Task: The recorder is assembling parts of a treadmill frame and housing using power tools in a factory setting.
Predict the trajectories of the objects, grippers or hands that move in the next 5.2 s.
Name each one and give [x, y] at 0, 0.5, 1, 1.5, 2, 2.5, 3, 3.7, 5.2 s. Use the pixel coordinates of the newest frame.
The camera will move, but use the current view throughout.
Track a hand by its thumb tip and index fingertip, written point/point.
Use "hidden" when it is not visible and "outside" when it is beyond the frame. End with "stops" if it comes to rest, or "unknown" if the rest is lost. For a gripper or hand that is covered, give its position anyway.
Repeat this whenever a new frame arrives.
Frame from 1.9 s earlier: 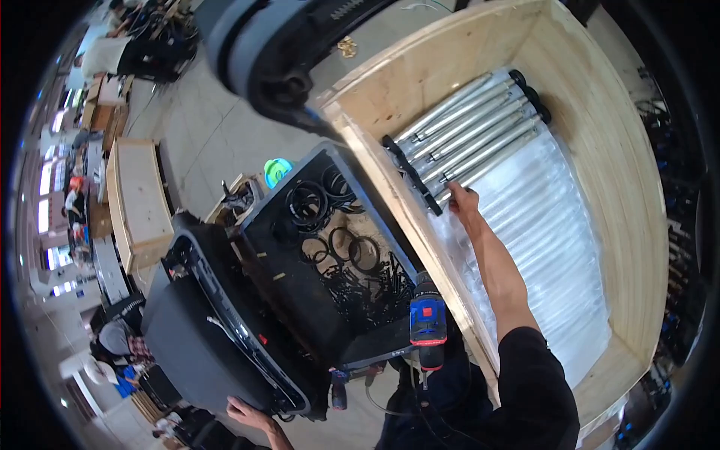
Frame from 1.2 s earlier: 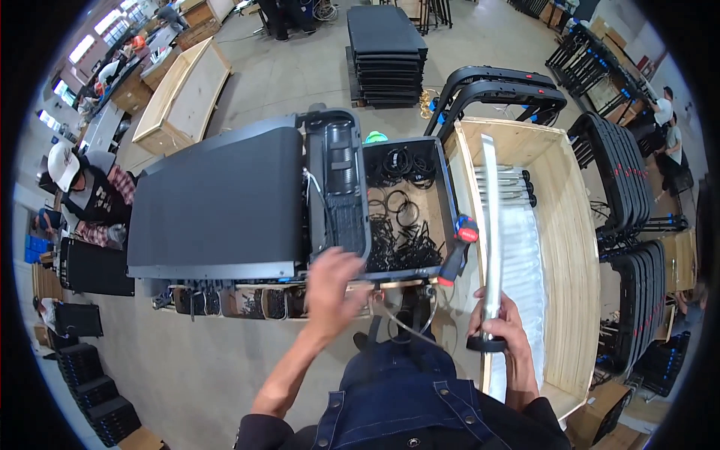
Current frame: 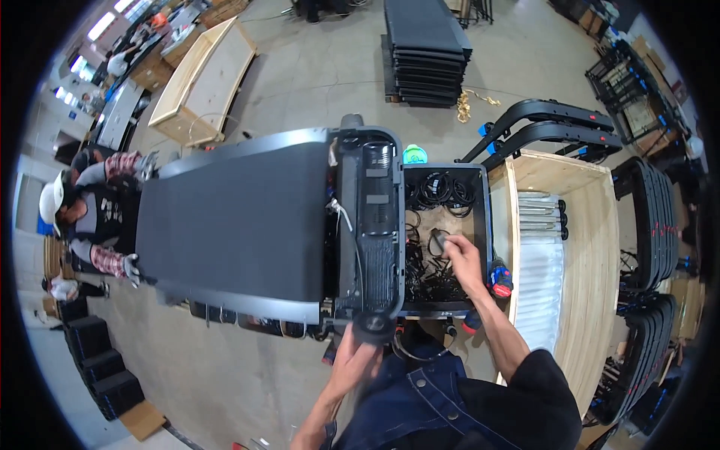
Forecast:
silver roller with black pulley: [370, 336] [384, 358] [359, 354] [279, 170] [291, 117] hidden hidden hidden hidden
black rubber drive belt ring: [439, 242] [388, 347] [369, 343] [400, 152] [357, 86] hidden hidden hidden hidden
left hand: [374, 340]/[374, 323] [383, 369]/[377, 335] [361, 365]/[356, 329] [360, 154]/[350, 142] [298, 143]/[290, 136] [271, 285]/[266, 284] [314, 320]/[312, 321] [347, 316]/[341, 317] [326, 309]/[332, 303]
right hand: [449, 244]/[444, 243] [406, 349]/[400, 345] [377, 364]/[393, 362] [382, 149]/[397, 148] [339, 85]/[355, 96] [273, 137]/[291, 137] [297, 122]/[321, 131] [359, 113]/[371, 127] [422, 306]/[421, 305]

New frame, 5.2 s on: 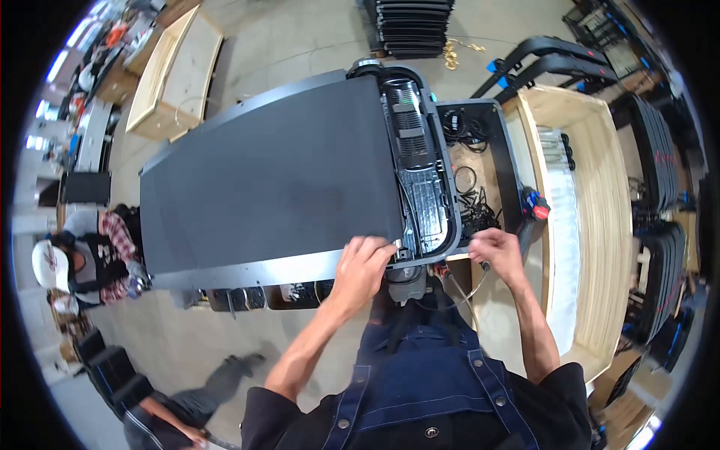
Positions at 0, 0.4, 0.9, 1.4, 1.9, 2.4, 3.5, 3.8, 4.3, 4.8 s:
blue cordless drill with long bit: [532, 214] [532, 214] [532, 214] [532, 214] [537, 216] [517, 289] [513, 278] [513, 277] [514, 268] [512, 258]
right hand: [476, 240]/[474, 239] [435, 253]/[436, 250] [425, 260]/[423, 256] [421, 266]/[420, 259] [522, 227]/[538, 224] [505, 301]/[509, 280] [500, 298]/[499, 280] [499, 299]/[498, 280] [504, 288]/[500, 279] [502, 278]/[501, 269]

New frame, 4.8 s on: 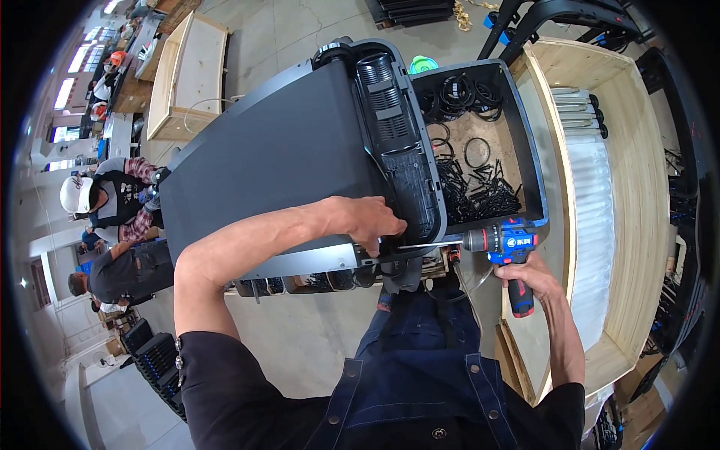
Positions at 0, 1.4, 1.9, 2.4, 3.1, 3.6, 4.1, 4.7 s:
black treadmill deck: [295, 163] [295, 163] [233, 218] [210, 230] [225, 209] [231, 206] [251, 195] [141, 226]
blue cordless drill with long bit: [510, 251] [543, 187] [548, 197] stops
left hand: [373, 253]/[389, 236] [279, 243]/[265, 230] [284, 263]/[270, 244] [218, 266]/[214, 256] [225, 262]/[221, 257] [230, 264]/[224, 258] [225, 279]/[221, 270] [96, 270]/[79, 248]
right hand: [499, 273]/[501, 260] [534, 200]/[547, 187] [396, 279]/[403, 265] [360, 246]/[362, 240] [331, 232]/[326, 227] [360, 250]/[355, 247] [326, 246]/[317, 240] [323, 201]/[321, 194]

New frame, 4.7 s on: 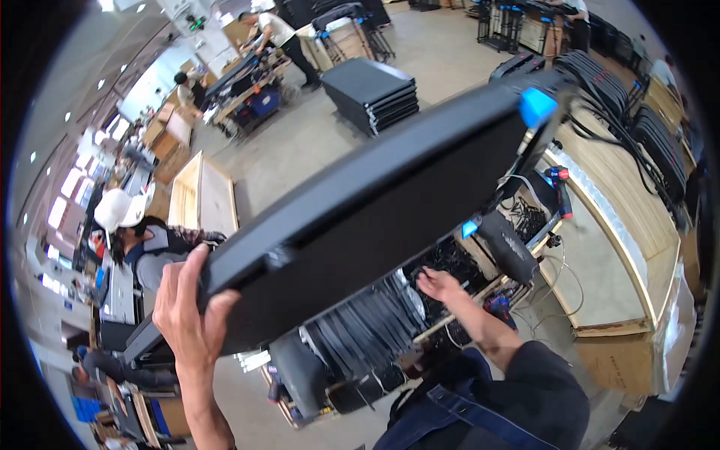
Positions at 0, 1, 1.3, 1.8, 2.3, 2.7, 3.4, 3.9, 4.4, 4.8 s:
black treadmill deck: [360, 219] [406, 266] [388, 269] stops
blue and red cordless drill: [501, 309] [501, 309] [501, 309] [496, 310] [509, 315] [520, 311] [519, 294] [519, 284] [525, 259] [539, 250]
black L-shaped bracket: hidden hidden [444, 261] [421, 224] stops
black L-shaped bracket: hidden hidden [451, 246] [443, 195] [443, 195] [443, 195] [443, 195] [443, 195] hidden hidden
small black screw: hidden hidden hidden hidden hidden hidden [473, 330] [473, 316] [463, 278] [488, 256]
left hand: [239, 290]/[202, 254] [325, 247]/[318, 239] [337, 312]/[325, 300] [417, 368]/[416, 365] [463, 340]/[459, 335] [458, 340]/[457, 340] [462, 331]/[463, 327] [466, 319]/[472, 314] [451, 276]/[465, 274] [411, 222]/[411, 214]
right hand: [428, 268]/[423, 265] [469, 333]/[471, 335] [458, 273]/[457, 267] [499, 327]/[510, 302] [518, 324]/[511, 304] [535, 324]/[527, 315] [529, 311]/[523, 303] [528, 305]/[515, 295] [524, 284]/[512, 270] [535, 275]/[526, 263]

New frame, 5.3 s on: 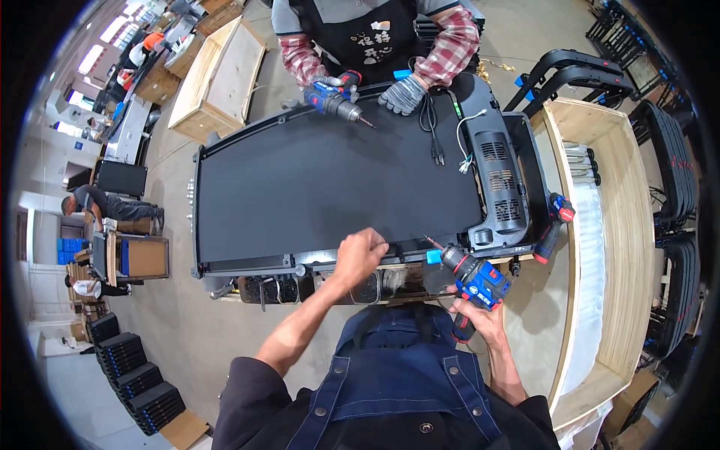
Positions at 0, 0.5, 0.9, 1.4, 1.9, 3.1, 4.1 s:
blue and red cordless drill: [476, 283] [481, 281] [467, 256] [455, 245] [445, 248] [467, 309] [452, 309]
black L-shaped bracket: [393, 250] [417, 243] [422, 241] hidden hidden [416, 243] [416, 243]
left hand: [384, 244]/[379, 242] [412, 241]/[410, 235] [415, 238]/[411, 231] [416, 236]/[413, 231] [419, 238]/[417, 236] [371, 289]/[370, 286] [391, 274]/[399, 280]
right hand: [456, 301]/[462, 278] [465, 302]/[468, 283] [472, 278]/[478, 265] [466, 267]/[471, 256] [460, 258]/[458, 243] [457, 330]/[463, 313] [444, 328]/[447, 307]

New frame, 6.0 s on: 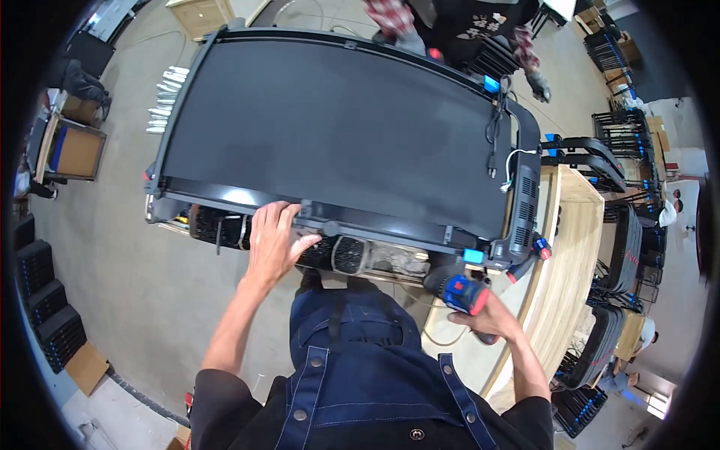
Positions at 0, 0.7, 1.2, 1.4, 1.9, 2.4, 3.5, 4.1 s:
black treadmill deck: [343, 141] [335, 135] [291, 148] [194, 196] [101, 182] [101, 172] [81, 174] [74, 155]
blue and red cordless drill: [464, 296] [400, 268] hidden hidden hidden hidden hidden hidden
left hand: [315, 237]/[300, 210] [290, 223]/[290, 219] [229, 282]/[192, 239] [153, 393]/[82, 336] unknown
right hand: [453, 316]/[455, 299] [358, 252]/[362, 244] [349, 175]/[328, 178] [330, 151]/[302, 155] [179, 174]/[167, 187] [116, 174]/[114, 189] [61, 130]/[59, 140] [64, 116]/[64, 120]

